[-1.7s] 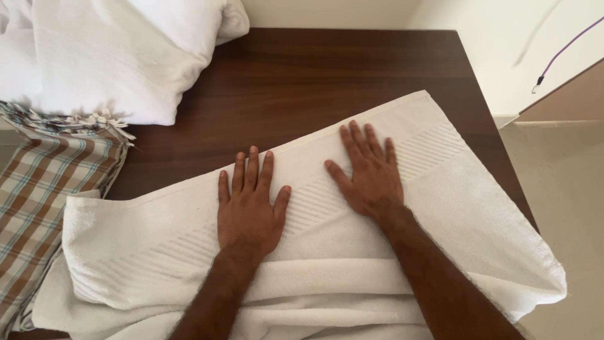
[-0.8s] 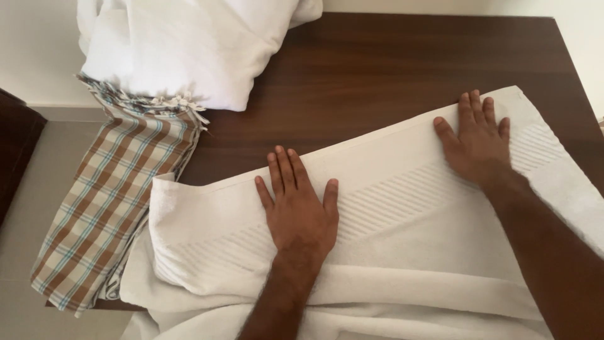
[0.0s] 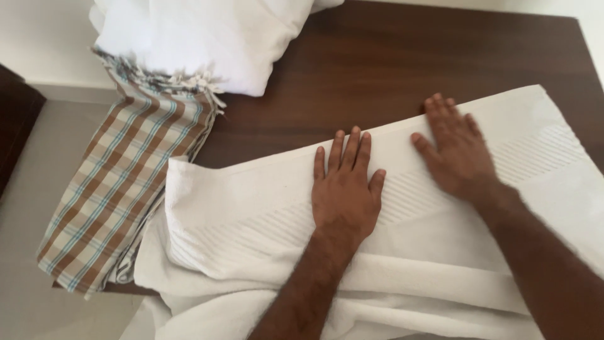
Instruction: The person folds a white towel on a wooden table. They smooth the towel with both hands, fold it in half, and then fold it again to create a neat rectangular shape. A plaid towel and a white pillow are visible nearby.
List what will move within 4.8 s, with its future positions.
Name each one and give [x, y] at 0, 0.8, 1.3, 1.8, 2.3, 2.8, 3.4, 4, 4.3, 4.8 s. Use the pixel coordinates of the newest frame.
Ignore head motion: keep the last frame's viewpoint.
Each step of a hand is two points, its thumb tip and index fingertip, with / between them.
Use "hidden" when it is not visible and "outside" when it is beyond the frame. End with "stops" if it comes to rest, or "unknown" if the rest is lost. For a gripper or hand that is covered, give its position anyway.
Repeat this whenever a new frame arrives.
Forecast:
white towel with ribbed border: [385, 236] [387, 234] [373, 227] [375, 228] [374, 234] [376, 234] [382, 235] [385, 234] [385, 232] [385, 227]
left hand: [383, 172]/[365, 136] [373, 165]/[345, 129] [370, 161]/[342, 124] [415, 188]/[403, 147] [389, 176]/[372, 138] [371, 166]/[348, 129] [382, 166]/[355, 125] [397, 192]/[382, 151] [391, 181]/[376, 142] [385, 174]/[366, 133]
right hand: [417, 137]/[432, 102] [470, 121]/[496, 89] [505, 108]/[530, 78] [421, 179]/[427, 133] [455, 168]/[473, 127] [484, 152]/[509, 115] [501, 144]/[531, 117] [432, 193]/[446, 146] [434, 187]/[451, 142] [427, 173]/[447, 128]

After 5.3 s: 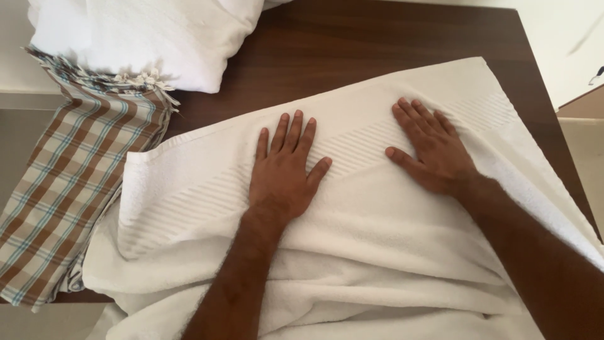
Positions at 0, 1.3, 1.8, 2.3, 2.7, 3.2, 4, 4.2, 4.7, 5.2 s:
white towel with ribbed border: [349, 215] [353, 204] [352, 209] [349, 207] [349, 208] [348, 209] [347, 185] [348, 181] [349, 191] [349, 194]
left hand: [328, 161]/[309, 121] [363, 185]/[351, 143] [341, 171]/[325, 130] [306, 145]/[282, 112] [366, 187]/[353, 143] [337, 170]/[316, 126] [279, 120]/[255, 86] [276, 115]/[253, 82] [314, 145]/[307, 109] [312, 138]/[306, 102]
right hand: [389, 151]/[398, 107] [360, 194]/[356, 146] [415, 157]/[424, 117] [426, 138]/[441, 103] [379, 175]/[393, 130] [416, 177]/[443, 137] [423, 119]/[445, 86] [421, 110]/[444, 77] [316, 277]/[305, 217] outside/[254, 307]

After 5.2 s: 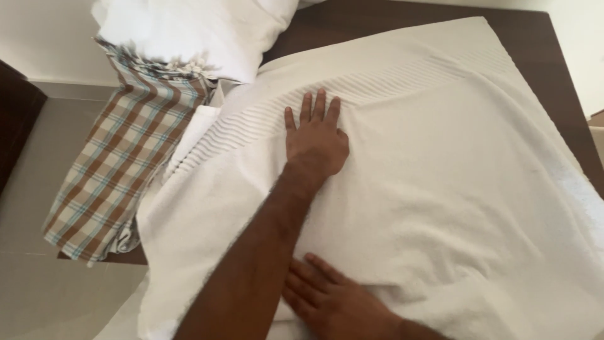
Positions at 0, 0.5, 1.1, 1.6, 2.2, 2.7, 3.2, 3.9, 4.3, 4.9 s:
white towel with ribbed border: [373, 184] [378, 170] [363, 145] [362, 140] [362, 144] [362, 149] [356, 161] [357, 167] [364, 174] [368, 184]
left hand: [338, 131]/[333, 98] [365, 141]/[346, 108] [324, 117]/[300, 87] [372, 130]/[357, 97] [335, 110]/[314, 81] [388, 147]/[376, 107] [363, 126]/[344, 94] [323, 113]/[299, 85] [323, 108]/[299, 81] [369, 165]/[352, 130]
right hand: [303, 324]/[281, 285] [380, 133]/[379, 132] [389, 119]/[405, 91] [371, 115]/[369, 94] [414, 111]/[438, 86] [386, 139]/[392, 115] [410, 144]/[439, 118] [453, 132]/[478, 106] [454, 131]/[479, 105] [421, 158]/[435, 115]

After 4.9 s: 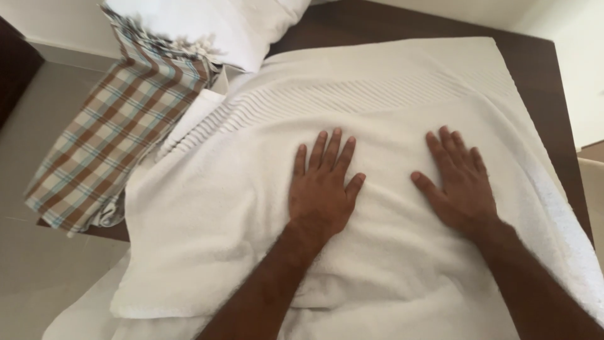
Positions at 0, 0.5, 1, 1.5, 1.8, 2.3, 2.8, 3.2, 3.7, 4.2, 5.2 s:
white towel with ribbed border: [359, 194] [354, 182] [352, 169] [355, 170] [343, 171] [342, 171] [363, 188] [352, 195] [349, 184] [343, 179] [346, 176]
left hand: [362, 176]/[349, 138] [335, 142]/[320, 105] [322, 120]/[309, 86] [340, 165]/[325, 126] [311, 155]/[287, 119] [328, 170]/[307, 129] [292, 183]/[276, 137] [336, 181]/[325, 145] [350, 175]/[336, 138] [330, 148]/[311, 116] [303, 136]/[279, 105]
right hand: [415, 174]/[433, 133] [404, 147]/[422, 107] [393, 128]/[410, 96] [387, 161]/[398, 125] [410, 152]/[431, 122] [369, 185]/[387, 144] [439, 176]/[461, 144] [409, 180]/[428, 149] [373, 194]/[388, 156] [364, 192]/[393, 151] [431, 170]/[459, 145]

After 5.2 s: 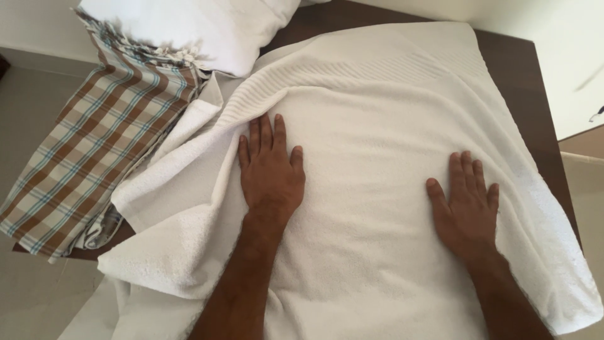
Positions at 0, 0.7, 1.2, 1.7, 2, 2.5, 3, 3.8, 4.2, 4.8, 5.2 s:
white towel with ribbed border: [344, 189] [348, 193] [350, 193] [351, 199] [356, 209] [360, 215] [359, 214] [349, 175] [345, 172] [351, 165] [346, 149]
left hand: [300, 148]/[274, 115] [367, 186]/[355, 150] [324, 158]/[302, 124] [306, 160]/[276, 125] [371, 225]/[358, 180] [320, 194]/[298, 153] [300, 178]/[282, 137] [294, 126]/[275, 88] [297, 115]/[277, 81] [316, 153]/[301, 117] [296, 132]/[271, 98]
right hand: [431, 182]/[459, 156] [377, 199]/[392, 160] [398, 187]/[422, 153] [422, 187]/[453, 159] [389, 218]/[408, 176] [428, 222]/[454, 184] [438, 219]/[457, 184] [421, 148]/[435, 114] [417, 137]/[431, 106] [349, 174]/[363, 135] [382, 154]/[400, 124]

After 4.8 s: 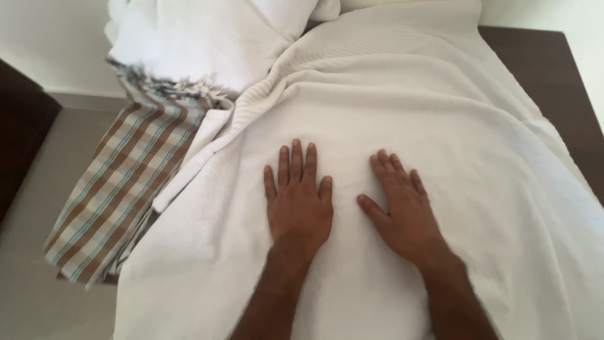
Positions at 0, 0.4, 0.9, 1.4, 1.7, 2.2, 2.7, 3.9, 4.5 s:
white towel with ribbed border: [363, 189] [357, 172] [362, 169] [359, 169] [361, 170] [360, 168] [360, 169] [361, 178] [368, 201]
left hand: [326, 179]/[308, 146] [305, 160]/[278, 129] [357, 174]/[347, 142] [332, 159]/[312, 128] [309, 154]/[285, 125] [301, 156]/[274, 126] [349, 181]/[333, 148] [315, 162]/[289, 132] [358, 200]/[338, 162]
right hand: [362, 198]/[374, 156] [397, 174]/[413, 140] [385, 164]/[390, 142] [382, 159]/[405, 127] [414, 157]/[441, 131] [426, 157]/[460, 139] [355, 176]/[373, 142] [418, 170]/[451, 145] [413, 172]/[442, 145]

